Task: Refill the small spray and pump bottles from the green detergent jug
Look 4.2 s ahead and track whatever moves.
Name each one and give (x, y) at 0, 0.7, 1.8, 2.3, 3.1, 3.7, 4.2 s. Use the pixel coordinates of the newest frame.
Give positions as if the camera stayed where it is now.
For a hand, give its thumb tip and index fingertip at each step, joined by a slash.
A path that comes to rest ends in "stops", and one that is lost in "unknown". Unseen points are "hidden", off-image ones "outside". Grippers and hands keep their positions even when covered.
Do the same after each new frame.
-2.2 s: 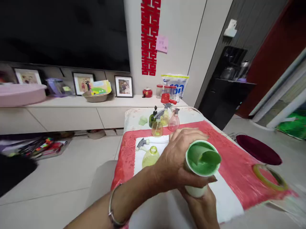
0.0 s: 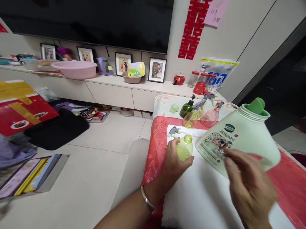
round yellow spray bottle: (185, 148) (179, 146) (187, 150) (187, 150) (188, 156) (196, 162) (199, 162)
grey and green trigger spray head: (174, 131) (174, 131) (245, 103) (208, 125) (200, 131) stops
left hand: (190, 157)/(180, 139) (186, 154)/(175, 137) (194, 161)/(184, 140) (198, 164)/(181, 137) (197, 149)/(184, 129) (205, 141)/(177, 118) (202, 140)/(181, 122)
right hand: (216, 156)/(214, 149) (178, 133)/(183, 132) (217, 115)/(221, 116) (198, 136)/(201, 135) (195, 142)/(195, 140) (195, 143)/(194, 139) (197, 145)/(191, 137)

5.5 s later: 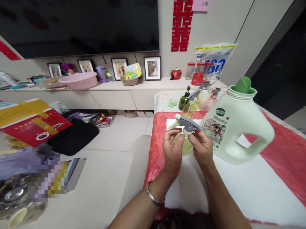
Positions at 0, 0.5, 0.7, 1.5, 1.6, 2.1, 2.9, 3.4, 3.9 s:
left hand: (183, 133)/(178, 131) (186, 133)/(186, 127) (185, 132)/(186, 127) (188, 131)/(187, 127) (187, 131)/(187, 126) (185, 132)/(184, 129) (185, 133)/(185, 128) (182, 131)/(187, 127) (182, 130)/(184, 125)

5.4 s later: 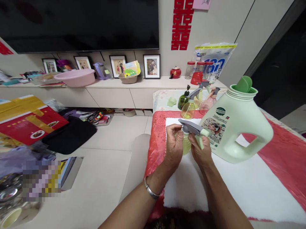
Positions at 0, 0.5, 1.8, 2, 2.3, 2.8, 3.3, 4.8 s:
grey and green trigger spray head: (192, 127) (189, 129) (186, 125) (187, 125) (186, 124) (188, 124) (191, 125) (191, 125)

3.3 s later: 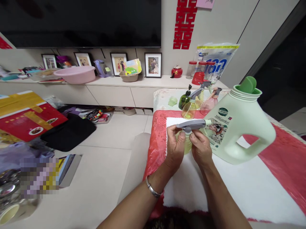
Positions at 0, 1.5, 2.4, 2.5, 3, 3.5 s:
round yellow spray bottle: (187, 145) (185, 144) (184, 140) (185, 140) (190, 145) (230, 177)
grey and green trigger spray head: (192, 125) (191, 125) (193, 123) (194, 123) (203, 124) outside
left hand: (184, 132)/(180, 128) (184, 132)/(183, 129) (190, 145)/(182, 128) (191, 143)/(183, 128) (201, 154)/(185, 126) (220, 199)/(204, 143)
right hand: (190, 134)/(184, 132) (188, 134)/(185, 130) (188, 132)/(185, 128) (187, 132)/(185, 127) (190, 152)/(191, 132) (236, 189)/(238, 158)

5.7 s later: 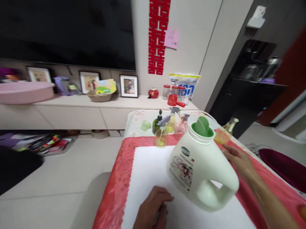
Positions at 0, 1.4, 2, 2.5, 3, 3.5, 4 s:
round yellow spray bottle: (161, 138) (162, 136) (153, 165) (155, 204) (154, 206) (160, 210) (156, 211)
grey and green trigger spray head: (164, 122) (165, 122) (152, 140) (133, 174) (146, 174) (160, 205) (152, 206)
left hand: (161, 201)/(173, 201) (168, 139)/(157, 128) (161, 169)/(151, 154) (166, 213)/(153, 183) (167, 224)/(153, 184) (174, 220)/(159, 190) (172, 217)/(157, 192)

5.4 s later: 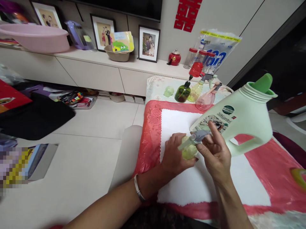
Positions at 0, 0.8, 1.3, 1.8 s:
grey and green trigger spray head: (197, 137) (207, 138) (211, 138) (215, 136)
right hand: (197, 143)/(209, 121) (194, 146)/(210, 123) (195, 145)/(203, 123) (199, 141)/(203, 125)

